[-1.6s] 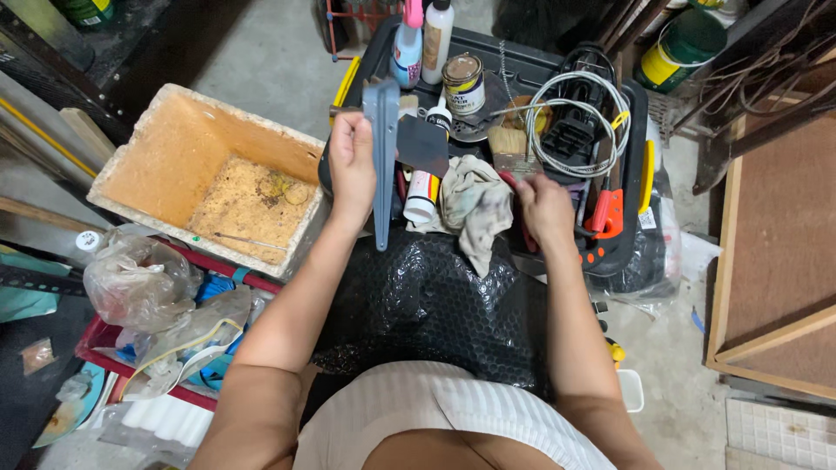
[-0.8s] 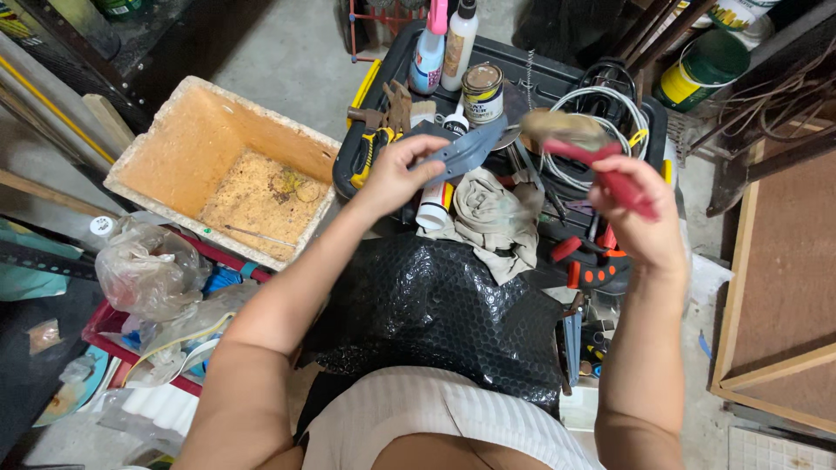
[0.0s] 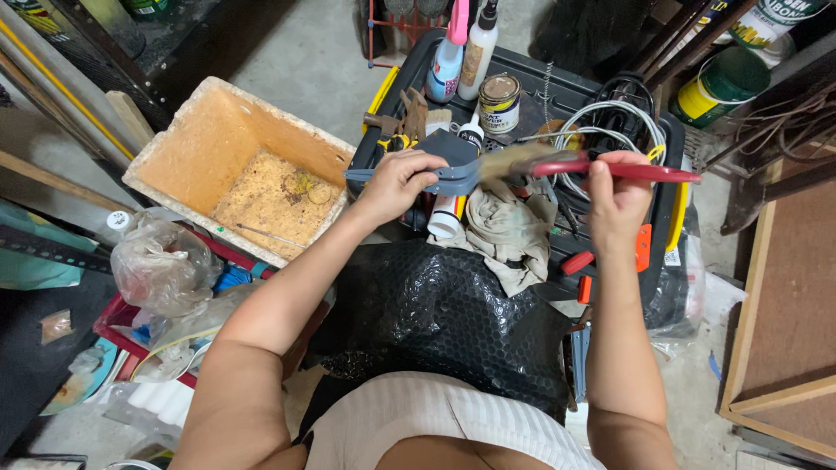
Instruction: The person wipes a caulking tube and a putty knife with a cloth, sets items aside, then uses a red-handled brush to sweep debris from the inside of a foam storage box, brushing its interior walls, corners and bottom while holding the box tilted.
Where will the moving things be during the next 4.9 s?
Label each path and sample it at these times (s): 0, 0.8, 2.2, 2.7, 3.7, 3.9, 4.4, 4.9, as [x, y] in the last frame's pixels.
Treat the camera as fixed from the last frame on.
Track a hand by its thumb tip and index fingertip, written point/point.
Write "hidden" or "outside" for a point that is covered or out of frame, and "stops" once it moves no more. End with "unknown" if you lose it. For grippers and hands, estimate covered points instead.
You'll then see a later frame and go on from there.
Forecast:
blue-gray metal shelf bracket: [441, 176] [434, 159] [423, 104] [411, 117] [444, 157] [452, 166] [462, 127] [401, 165]
red-handled paintbrush: [568, 163] [555, 151] [567, 173] [576, 154] [579, 135] [529, 174] [583, 138] [565, 151]
left hand: [436, 178]/[442, 166] [446, 158]/[450, 140] [429, 129]/[427, 112] [424, 143]/[420, 120] [444, 179]/[451, 174] [452, 186]/[459, 180] [444, 148]/[445, 135] [464, 147]/[465, 133]
right hand: [601, 161]/[610, 158] [601, 150]/[607, 149] [608, 159]/[604, 166] [607, 136]/[606, 145] [588, 149]/[602, 152] [564, 175]/[577, 175] [576, 164]/[573, 148] [542, 200]/[542, 178]

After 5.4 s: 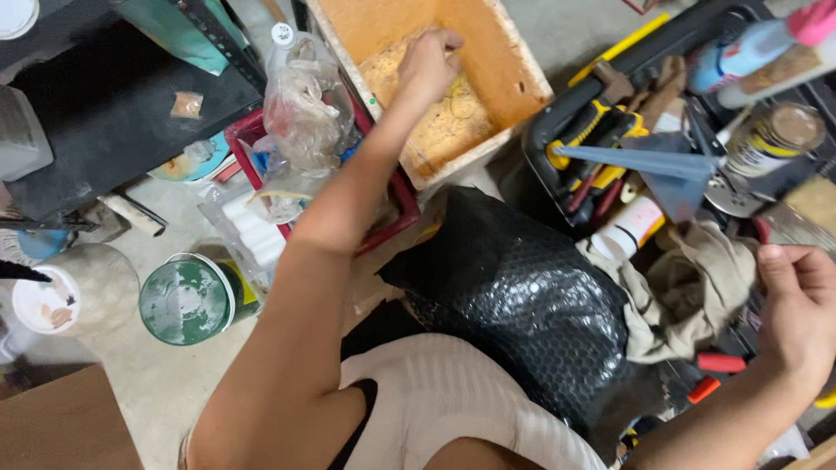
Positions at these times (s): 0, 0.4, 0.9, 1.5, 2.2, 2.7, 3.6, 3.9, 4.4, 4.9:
off-white cloth rag: [686, 287] [686, 287] [670, 282] [698, 269] [701, 275] [741, 299] [638, 297] [650, 289] [700, 266] [769, 255]
thin metal rod: [396, 123] [396, 123] [386, 113] [467, 146] outside outside outside outside outside [693, 286]
left hand: [455, 62]/[459, 49] [428, 134]/[430, 133] [421, 162]/[423, 163] [437, 15]/[438, 8] [691, 275]/[723, 271] [655, 277]/[659, 264] [736, 249]/[738, 239] [765, 175]/[752, 183] [657, 263]/[668, 250] [632, 287]/[626, 303]
right hand: [766, 255]/[763, 269] [731, 238]/[741, 238] [749, 274]/[744, 271] [768, 292]/[792, 250] [753, 241]/[728, 218] [812, 262]/[827, 238] [662, 248]/[676, 243] [704, 266]/[699, 261] [687, 243]/[740, 233] outside

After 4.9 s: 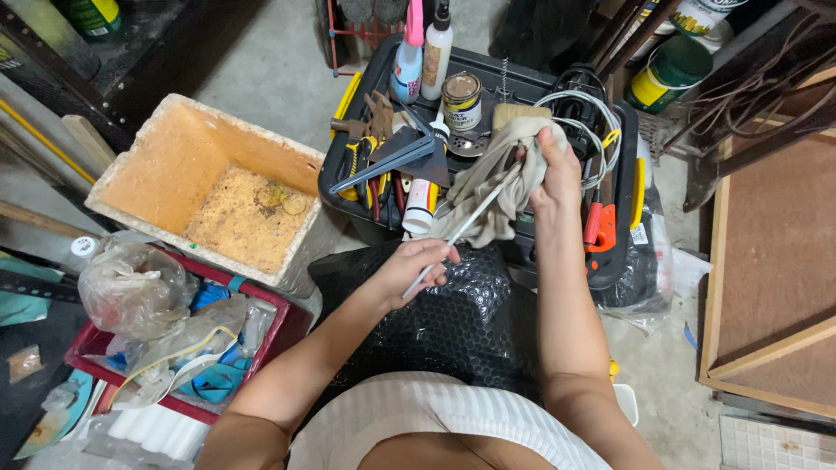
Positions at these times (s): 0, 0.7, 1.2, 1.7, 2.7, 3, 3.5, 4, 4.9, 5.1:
red-handled paintbrush: [516, 117] [516, 117] [516, 117] [516, 117] [521, 140] [559, 110] [321, 132] [273, 250] [285, 194] [289, 181]
off-white cloth rag: [503, 176] [495, 177] [471, 195] [452, 206] [471, 236] stops
thin metal rod: [468, 222] [463, 204] [516, 154] [504, 120] [488, 117] [481, 168] stops
orange-stained foam box: [213, 193] [213, 193] [213, 193] [213, 193] [213, 193] [213, 193] [213, 193] [213, 193] [242, 202] [225, 194]
left hand: [449, 248]/[456, 261] [419, 247]/[424, 266] [444, 235]/[439, 237] [441, 229]/[436, 243] [501, 157]/[493, 156] [365, 206]/[360, 187] [184, 359]/[159, 344] [172, 309]/[162, 296] [188, 232]/[171, 233] [167, 211]/[138, 217]
right hand: [547, 130]/[542, 124] [532, 156]/[514, 147] [490, 172]/[492, 157] [458, 201]/[465, 182] [500, 177]/[524, 152] [575, 139]/[569, 136] [433, 161]/[407, 138] [267, 222]/[266, 215] [309, 170]/[304, 171] [317, 153]/[312, 153]

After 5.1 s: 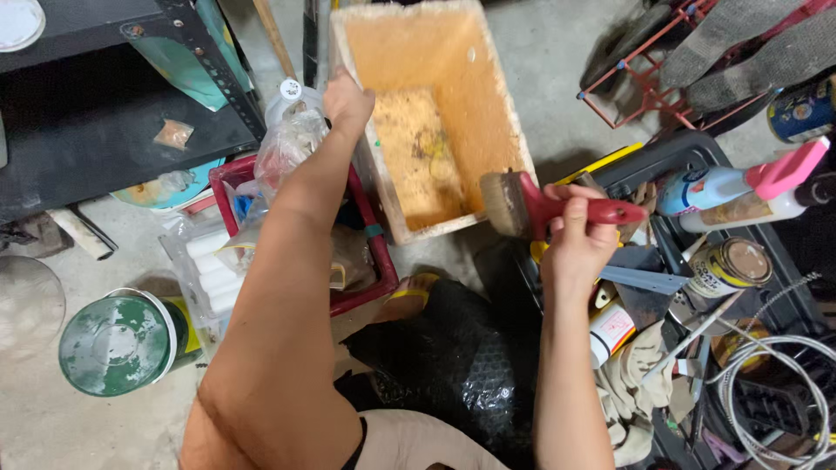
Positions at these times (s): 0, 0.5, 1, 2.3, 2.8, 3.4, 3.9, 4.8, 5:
red-handled paintbrush: [542, 208] [614, 215] [681, 205] [632, 183] [414, 176] [405, 196] [571, 77] [520, 15] outside
orange-stained foam box: [428, 124] [438, 111] [425, 109] hidden [494, 145] [498, 143] [519, 157] [578, 134] [589, 135]
left hand: [368, 91]/[343, 76] [362, 68]/[338, 43] [344, 73]/[324, 51] unknown
right hand: [578, 195]/[571, 189] [655, 204]/[663, 195] [706, 215]/[727, 207] [645, 198]/[685, 177] [460, 144]/[460, 149] [439, 166]/[443, 171] [590, 133]/[608, 127] [505, 50]/[503, 11] [506, 29]/[513, 2]

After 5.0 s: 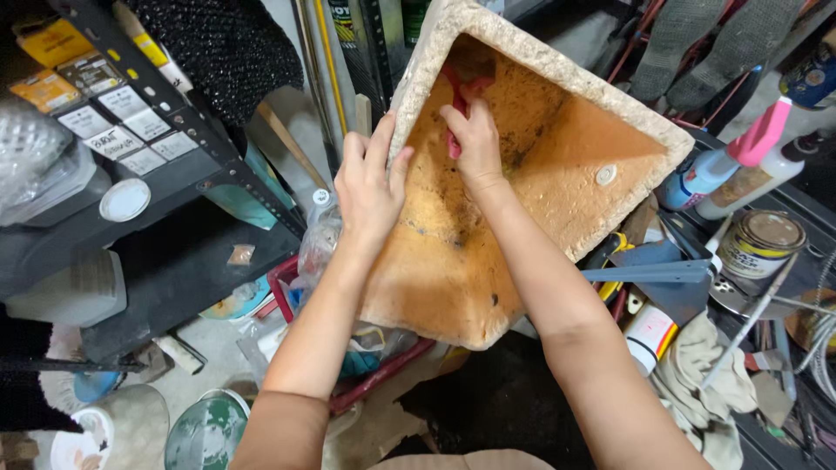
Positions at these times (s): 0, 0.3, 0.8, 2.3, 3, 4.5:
red-handled paintbrush: [462, 89] [441, 137] [472, 92] [533, 132] [475, 202] [415, 225]
orange-stained foam box: [507, 170] [510, 173] [512, 168] [494, 188] stops
left hand: [408, 151]/[391, 114] [416, 154]/[396, 117] [418, 155]/[399, 118] [425, 162]/[408, 127] [428, 160]/[409, 124] [416, 159]/[395, 127]
right hand: [448, 119]/[447, 101] [420, 156]/[426, 143] [461, 117]/[461, 113] [516, 158]/[514, 148] [475, 226]/[469, 214] [421, 241]/[412, 235]

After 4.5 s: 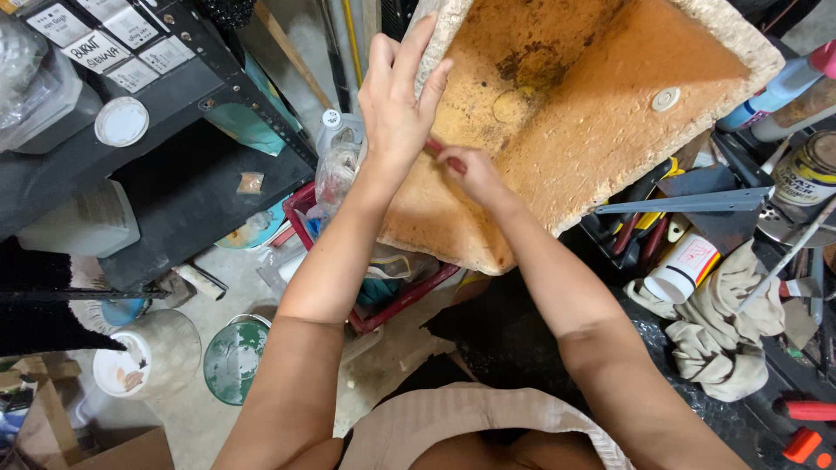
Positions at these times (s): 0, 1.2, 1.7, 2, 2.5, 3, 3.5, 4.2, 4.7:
red-handled paintbrush: [435, 149] [423, 138] [433, 131] [418, 195] [424, 136] [418, 123] [432, 118] [400, 159] [406, 155]
orange-stained foam box: [542, 104] [546, 109] [530, 109] [519, 113] [522, 106] [526, 86] [528, 78] [519, 79] [525, 84]
left hand: [450, 63]/[428, 16] [450, 64]/[432, 16] [437, 71]/[409, 37] [445, 94]/[412, 48] [418, 84]/[404, 35] [410, 85]/[404, 30] [411, 84]/[406, 28] [412, 87]/[408, 33] [416, 88]/[413, 32]
right hand: [441, 168]/[431, 160] [419, 148]/[412, 146] [454, 118]/[454, 116] [459, 181]/[461, 177] [456, 128]/[461, 123] [447, 101]/[453, 96] [436, 99]/[441, 90] [392, 163]/[382, 151] [405, 157]/[400, 155]

